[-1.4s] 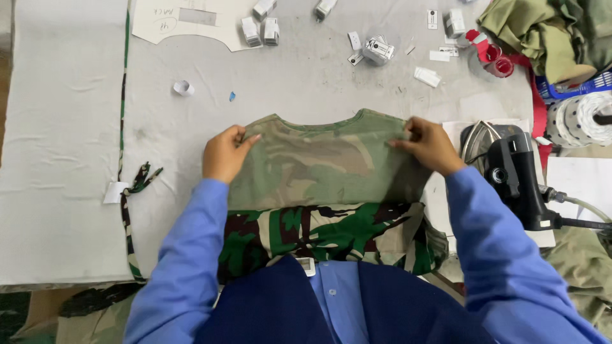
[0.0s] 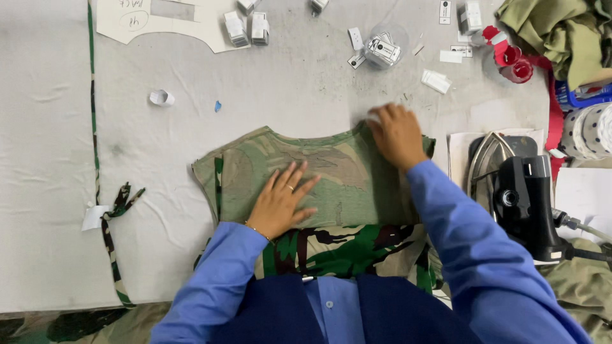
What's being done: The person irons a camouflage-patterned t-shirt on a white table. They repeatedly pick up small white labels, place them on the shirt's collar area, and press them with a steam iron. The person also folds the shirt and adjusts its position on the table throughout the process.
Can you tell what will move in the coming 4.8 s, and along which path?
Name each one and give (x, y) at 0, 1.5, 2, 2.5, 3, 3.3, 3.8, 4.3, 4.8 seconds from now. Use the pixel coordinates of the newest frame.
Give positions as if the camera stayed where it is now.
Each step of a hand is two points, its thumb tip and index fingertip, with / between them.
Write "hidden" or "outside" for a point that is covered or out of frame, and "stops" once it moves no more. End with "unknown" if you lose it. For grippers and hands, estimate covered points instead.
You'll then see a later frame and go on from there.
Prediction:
black steam iron: (517, 198) (517, 198) (517, 198) (517, 198) (517, 198) (517, 198) (496, 188) (296, 175) (511, 193)
small white label: hidden (383, 55) (318, 172) stops
left hand: (317, 210)/(318, 176) (273, 173)/(256, 142) (306, 174)/(270, 145) (304, 174)/(267, 140) (305, 176)/(268, 140) (293, 171)/(257, 141) (218, 155)/(208, 159) stops
right hand: (370, 123)/(371, 113) (380, 58)/(384, 53) (330, 172)/(347, 163) (327, 175)/(348, 170) (327, 176)/(348, 172) (373, 163)/(389, 155) (482, 164)/(502, 153) (260, 190)/(263, 162) (515, 158)/(537, 153)

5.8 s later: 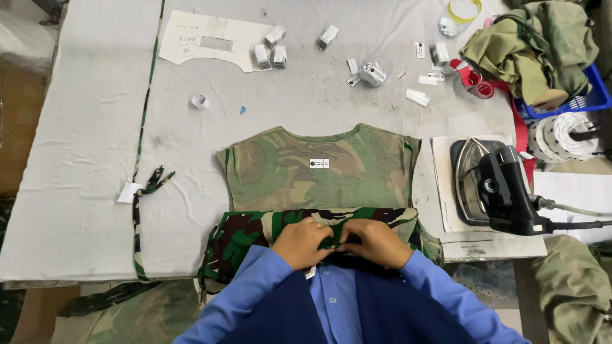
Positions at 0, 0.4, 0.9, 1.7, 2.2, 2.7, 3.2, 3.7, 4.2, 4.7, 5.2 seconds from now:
camouflage shirt panel: (318, 239) (320, 237) (319, 174) stops
small white label: hidden hidden hidden hidden hidden hidden hidden hidden (378, 73) (329, 161) (322, 161)
left hand: (334, 252)/(328, 238) (301, 228)/(300, 227) (263, 146)/(258, 143) (270, 135)/(262, 135) (353, 188)/(363, 166) (371, 174)/(376, 151) (352, 180)/(359, 156) (304, 168)/(298, 141) (309, 173)/(303, 145) (281, 151)/(258, 131) (314, 163)/(278, 135)
right hand: (339, 248)/(345, 242) (355, 243)/(354, 225) (376, 145)/(385, 139) (379, 136)/(386, 136) (371, 136)/(385, 134) (378, 145)/(389, 141) (378, 118)/(379, 112) (372, 75)/(380, 70) (378, 76)/(377, 69) (334, 167)/(332, 157) (329, 166)/(348, 156)

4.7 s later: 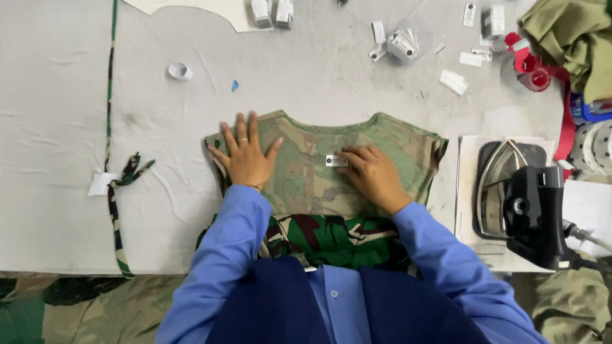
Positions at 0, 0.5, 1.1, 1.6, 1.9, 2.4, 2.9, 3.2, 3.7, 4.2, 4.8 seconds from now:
black steam iron: (524, 204) (524, 204) (524, 204) (524, 204) (503, 189) (324, 155) (513, 196) (518, 200) stops
camouflage shirt panel: (327, 241) (327, 241) (327, 241) (327, 241) (327, 241) (327, 241) (327, 241) (327, 241) (319, 244) (320, 259) (327, 252)
left hand: (280, 142)/(252, 114) (318, 161)/(276, 122) (316, 159)/(277, 121) (268, 141)/(247, 117) (232, 134)/(220, 134) (228, 137)/(217, 138) (226, 138)/(217, 135) (304, 213)/(298, 206) (314, 250)/(311, 252) (340, 292)/(330, 270) (247, 248)/(253, 242)
right hand: (342, 170)/(341, 157) (336, 164)/(360, 153) (337, 161)/(362, 152) (505, 155)/(540, 147) (505, 157)/(523, 149) (289, 163)/(294, 138) (529, 164)/(544, 166) (337, 266)/(338, 242) (327, 272)/(350, 268) (344, 291)/(351, 292) (406, 247)/(403, 234)

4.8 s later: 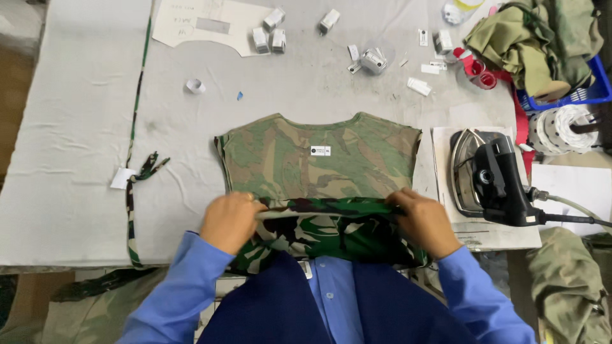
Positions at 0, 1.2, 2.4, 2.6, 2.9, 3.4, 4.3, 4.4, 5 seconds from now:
black steam iron: (489, 178) (489, 178) (489, 178) (489, 178) (489, 178) (489, 178) (489, 178) (489, 178) (409, 150)
camouflage shirt panel: (325, 227) (322, 150) stops
small white label: hidden hidden (327, 150) (325, 165) (320, 151) stops
left hand: (253, 221)/(258, 216) (298, 146)/(300, 122) (320, 158)/(316, 161) (318, 168)/(312, 170) (312, 155)/(298, 138) (310, 154)/(279, 122) (313, 155)/(284, 122) (309, 151)/(281, 122) (247, 130)/(241, 129)
right hand: (395, 217)/(391, 204) (363, 142)/(374, 122) (320, 150)/(322, 150) (330, 162)/(331, 159) (324, 150)/(331, 155) (329, 151)/(347, 146) (332, 149)/(347, 145) (351, 148)/(363, 142) (398, 138)/(408, 128)

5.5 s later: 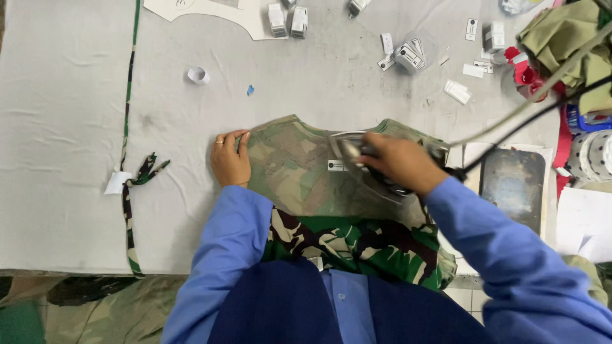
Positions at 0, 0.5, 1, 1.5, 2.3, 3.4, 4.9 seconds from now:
black steam iron: (382, 167) (516, 199) (525, 208) stops
camouflage shirt panel: (339, 246) (339, 246) (329, 249) (340, 191) (337, 177) stops
left hand: (249, 135)/(245, 135) (320, 266)/(316, 221) (317, 231)/(315, 227) (279, 179)/(269, 172) (271, 130)/(274, 127) (313, 155)/(304, 124) (313, 155)/(304, 124)
right hand: (359, 161)/(363, 145) (508, 172)/(569, 157) (342, 240)/(346, 228) (425, 189)/(423, 175) (429, 146)/(431, 147) (419, 51)/(415, 43) (420, 54)/(427, 46)

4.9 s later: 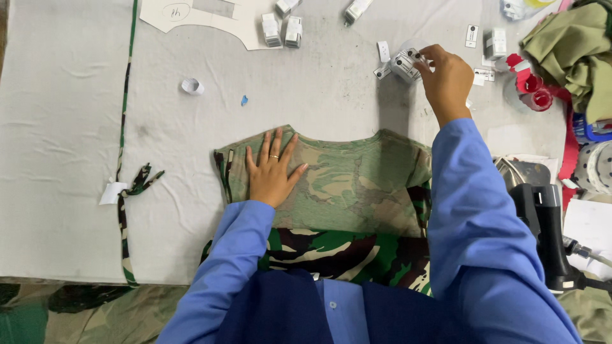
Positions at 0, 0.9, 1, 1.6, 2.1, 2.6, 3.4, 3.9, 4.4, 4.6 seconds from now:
black steam iron: (535, 222) (535, 222) (535, 222) (535, 222) (535, 222) (535, 222) (535, 222) (525, 217) (375, 180) (314, 172)
small white label: (419, 57) (403, 104) (403, 104) (389, 125) (334, 178) (336, 175) (334, 174) (331, 173) (331, 173) hidden
left hand: (305, 166)/(295, 135) (305, 166)/(296, 136) (305, 166)/(295, 136) (306, 167)/(295, 137) (307, 168)/(278, 138) (324, 176)/(294, 136) (324, 179)/(298, 137) (265, 155)/(237, 132) (240, 143)/(234, 146) (239, 141)/(233, 148)
right hand: (415, 63)/(422, 55) (343, 169)/(343, 165) (351, 167)/(349, 160) (383, 128)/(384, 122) (339, 186)/(360, 180) (344, 182)/(363, 178) (346, 181)/(366, 175) (526, 186)/(561, 185) (346, 188)/(355, 170) (278, 181)/(284, 161)

